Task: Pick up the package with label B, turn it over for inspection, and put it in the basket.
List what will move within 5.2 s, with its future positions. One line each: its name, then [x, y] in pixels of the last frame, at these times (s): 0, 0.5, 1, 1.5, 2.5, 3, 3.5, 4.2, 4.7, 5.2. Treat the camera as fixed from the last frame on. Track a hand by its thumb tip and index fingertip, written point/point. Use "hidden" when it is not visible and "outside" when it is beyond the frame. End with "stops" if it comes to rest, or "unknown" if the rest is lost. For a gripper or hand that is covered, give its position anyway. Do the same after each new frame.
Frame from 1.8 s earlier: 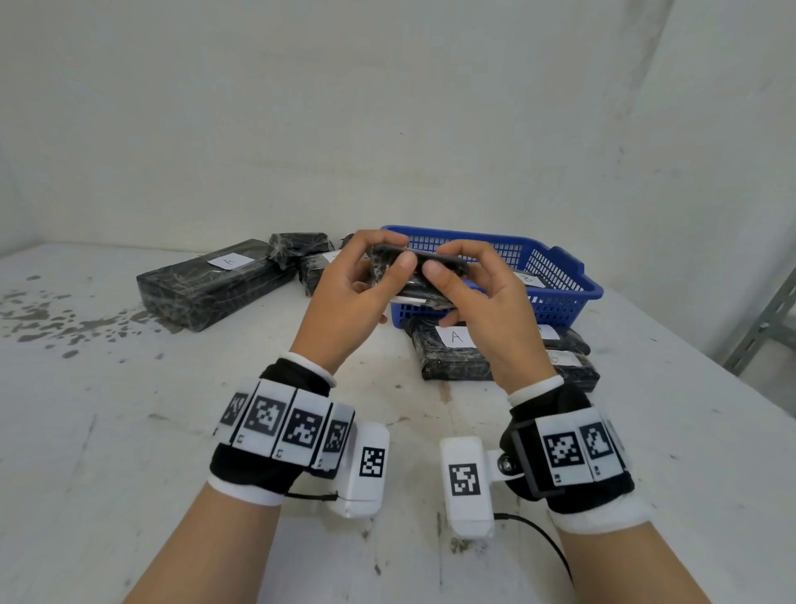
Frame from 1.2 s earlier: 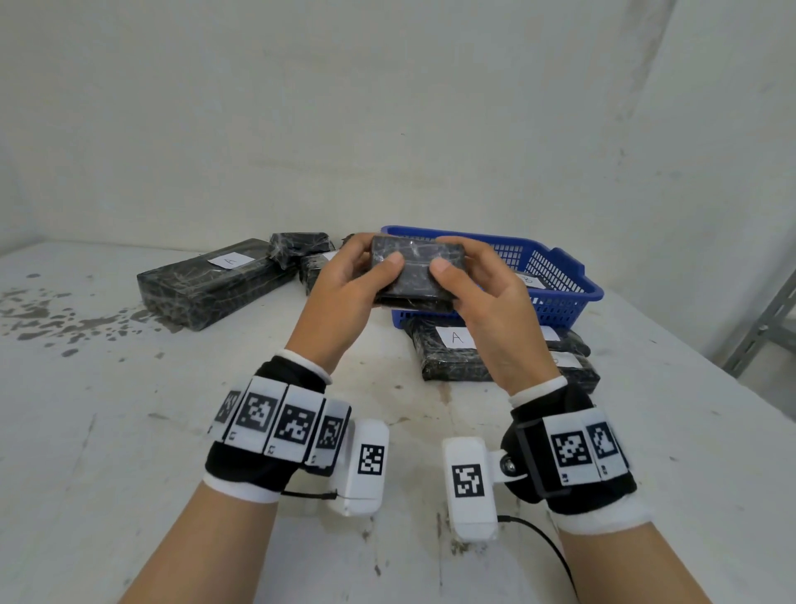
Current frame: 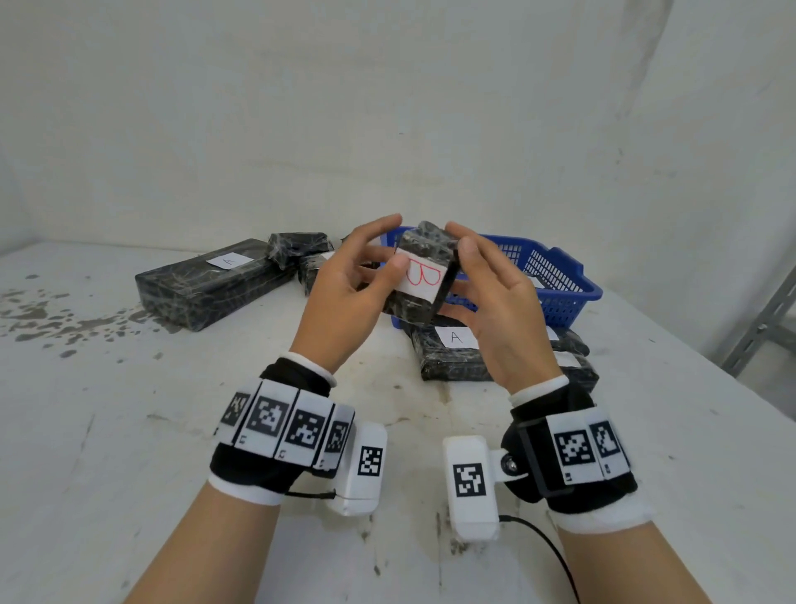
left hand: [400, 257]/[405, 218] [404, 256]/[405, 233] [419, 259]/[414, 236] [405, 233]/[409, 241] [401, 270]/[399, 263] [406, 257]/[404, 239] [411, 249]/[406, 249] [402, 255]/[396, 254] [399, 254]/[398, 240] [403, 252]/[393, 254]
right hand: [456, 245]/[444, 229] [432, 258]/[429, 229] [430, 267]/[425, 245] [430, 269]/[425, 247] [422, 272]/[440, 224] [429, 263]/[440, 233] [433, 261]/[431, 229] [420, 288]/[412, 260] [417, 276]/[445, 214] [418, 271]/[426, 231]

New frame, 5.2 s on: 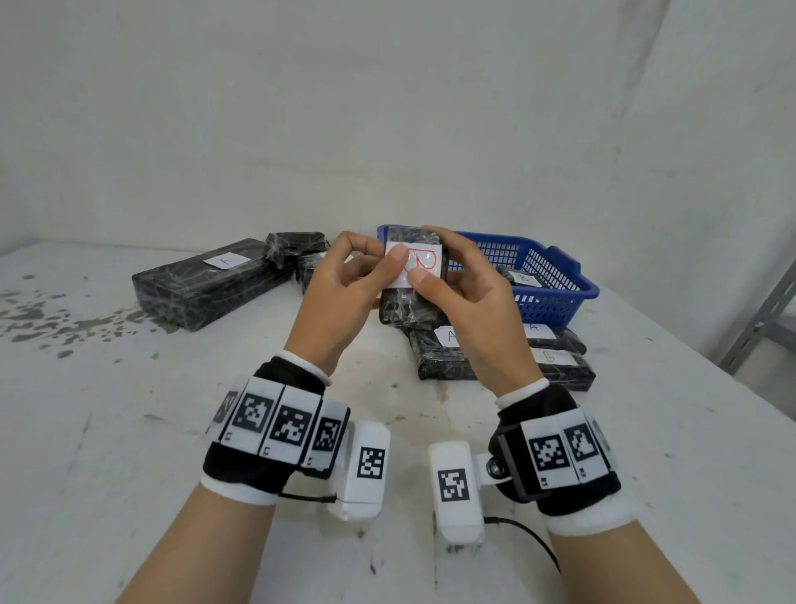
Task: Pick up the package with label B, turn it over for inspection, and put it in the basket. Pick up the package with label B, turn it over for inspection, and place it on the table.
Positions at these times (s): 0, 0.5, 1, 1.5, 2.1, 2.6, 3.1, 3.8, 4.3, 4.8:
small black wrapped package with red B label: [412, 275] [437, 216] [482, 211] [478, 261] [481, 271] [475, 261] [475, 261] hidden hidden hidden
thick black wrapped package with black B label: [312, 269] [312, 269] [312, 269] [312, 269] [312, 269] [336, 268] [332, 267] [395, 233] [409, 245] [414, 241]
left hand: [399, 251]/[389, 253] [410, 223]/[394, 195] [382, 229]/[362, 227] [398, 254]/[375, 248] [398, 252]/[381, 244] [335, 261]/[322, 240] [338, 281]/[307, 253] [394, 259]/[361, 188] [378, 240]/[359, 212] [390, 236]/[357, 189]
right hand: [414, 270]/[423, 230] [444, 236]/[454, 206] [489, 207]/[496, 204] [476, 266]/[486, 266] [487, 275]/[483, 267] [486, 256]/[483, 255] [464, 256]/[457, 256] [455, 237]/[455, 206] [451, 259]/[466, 216] [449, 256]/[473, 206]

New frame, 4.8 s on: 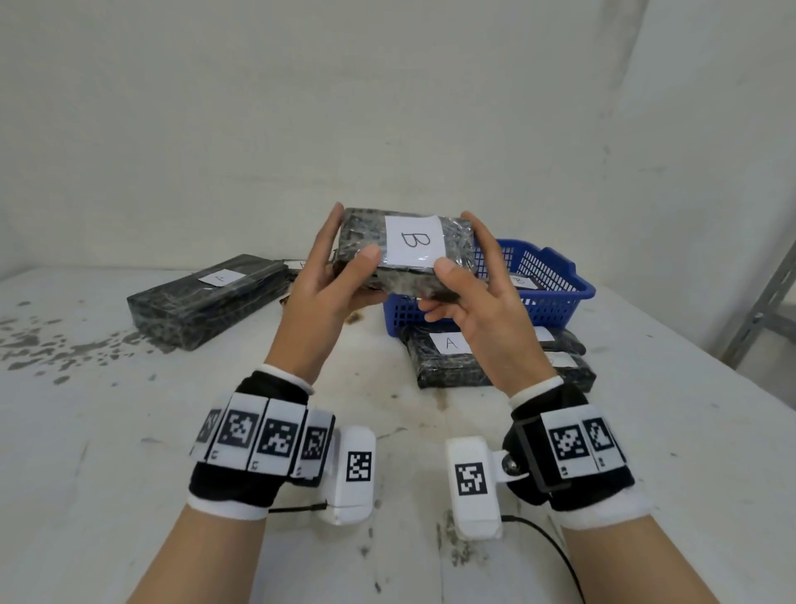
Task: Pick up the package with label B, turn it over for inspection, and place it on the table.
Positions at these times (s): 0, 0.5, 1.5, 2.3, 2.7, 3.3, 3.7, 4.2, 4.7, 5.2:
thick black wrapped package with black B label: [405, 252] [412, 259] [410, 266] [419, 277] [413, 258] [415, 257] [418, 263] [401, 269] [412, 271] [389, 256]
left hand: [380, 249]/[345, 203] [404, 269]/[354, 211] [370, 247]/[359, 216] [393, 251]/[362, 218] [395, 239]/[361, 194] [398, 248]/[374, 212] [393, 251]/[383, 228] [360, 231]/[369, 238] [402, 242]/[359, 238] [371, 238]/[341, 213]
right hand: [440, 265]/[462, 213] [434, 274]/[460, 220] [451, 259]/[460, 229] [440, 258]/[461, 230] [431, 257]/[471, 206] [428, 261]/[464, 221] [434, 256]/[458, 229] [450, 256]/[448, 239] [425, 262]/[446, 232] [415, 243]/[450, 186]

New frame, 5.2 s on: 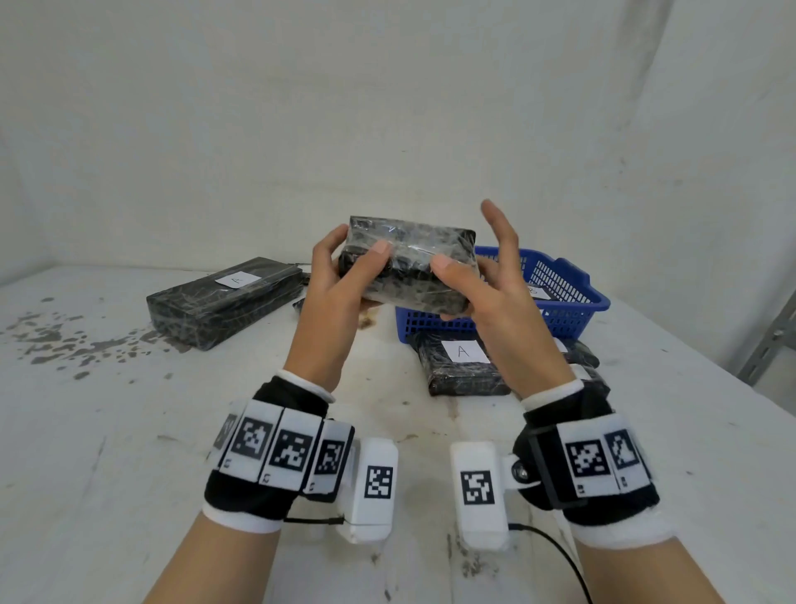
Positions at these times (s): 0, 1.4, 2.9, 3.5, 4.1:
thick black wrapped package with black B label: [409, 264] [425, 276] [422, 268] [420, 286] [419, 273]
left hand: [389, 246]/[360, 220] [414, 263]/[373, 231] [402, 245]/[377, 211] [381, 240]/[389, 242] [389, 228]/[377, 228]
right hand: [434, 251]/[468, 196] [437, 259]/[460, 234] [442, 265]/[468, 229] [459, 255]/[462, 263] [437, 270]/[478, 206]

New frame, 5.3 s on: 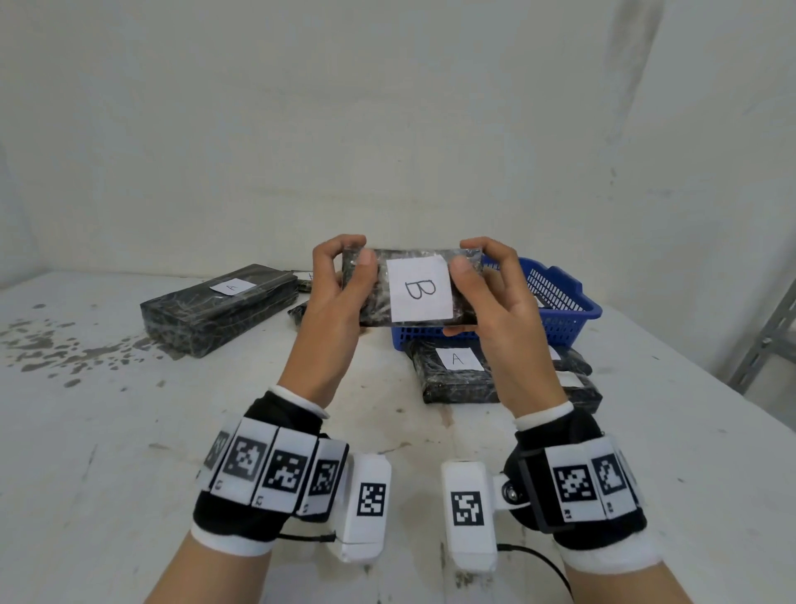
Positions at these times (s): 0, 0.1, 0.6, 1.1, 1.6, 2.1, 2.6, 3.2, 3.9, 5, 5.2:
thick black wrapped package with black B label: [413, 288] [417, 293] [419, 267] [418, 276] [406, 281] [409, 286] [416, 290] [416, 278] [417, 299] [411, 287] [412, 289]
left hand: [375, 250]/[372, 240] [382, 261]/[374, 253] [411, 275]/[375, 262] [422, 288]/[390, 242] [402, 279]/[381, 226] [394, 267]/[397, 236] [391, 249]/[386, 247] [414, 278]/[385, 233] [410, 274]/[392, 238] [397, 274]/[392, 258] [399, 272]/[392, 265]
right hand: [458, 261]/[460, 243] [458, 260]/[460, 248] [443, 263]/[464, 234] [431, 267]/[454, 217] [421, 285]/[432, 228] [422, 282]/[433, 248] [437, 273]/[444, 256] [425, 289]/[448, 249] [438, 276]/[464, 227] [427, 283]/[442, 237] [425, 281]/[436, 243]

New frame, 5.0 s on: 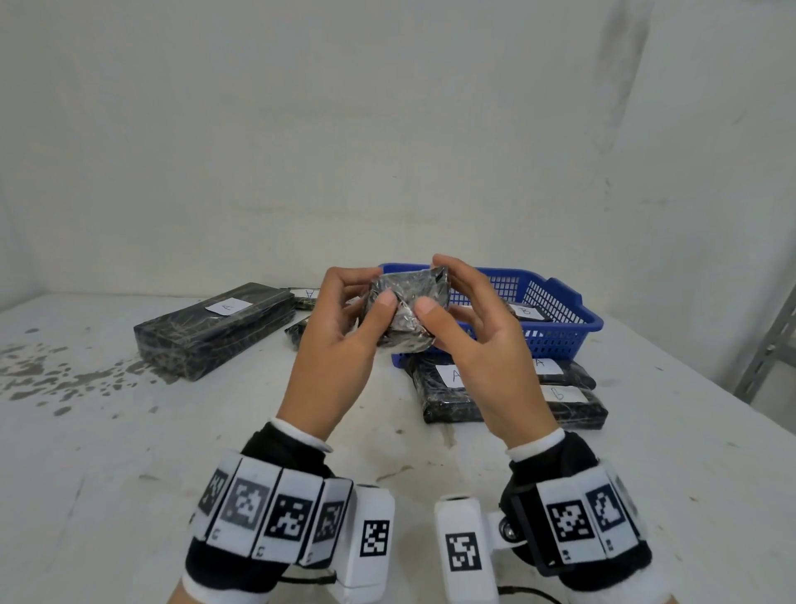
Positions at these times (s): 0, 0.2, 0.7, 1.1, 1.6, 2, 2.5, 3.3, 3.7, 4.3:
thick black wrapped package with black B label: [408, 306] [408, 309] [404, 305] [407, 297] [412, 305] [407, 329] [430, 338] [483, 429] [481, 422] [481, 429]
left hand: [393, 294]/[388, 277] [395, 292]/[388, 284] [391, 301]/[376, 268] [394, 296]/[379, 263] [398, 296]/[383, 250] [398, 286]/[385, 273] [407, 310]/[368, 273] [447, 413]/[424, 394] [441, 402]/[424, 387] [451, 412]/[441, 397]
right hand: [424, 302]/[438, 255] [421, 300]/[432, 261] [426, 293]/[432, 264] [418, 314]/[439, 285] [427, 310]/[443, 263] [426, 309]/[445, 255] [459, 305]/[465, 301] [510, 390]/[517, 404] [507, 385]/[519, 403] [509, 400]/[518, 408]

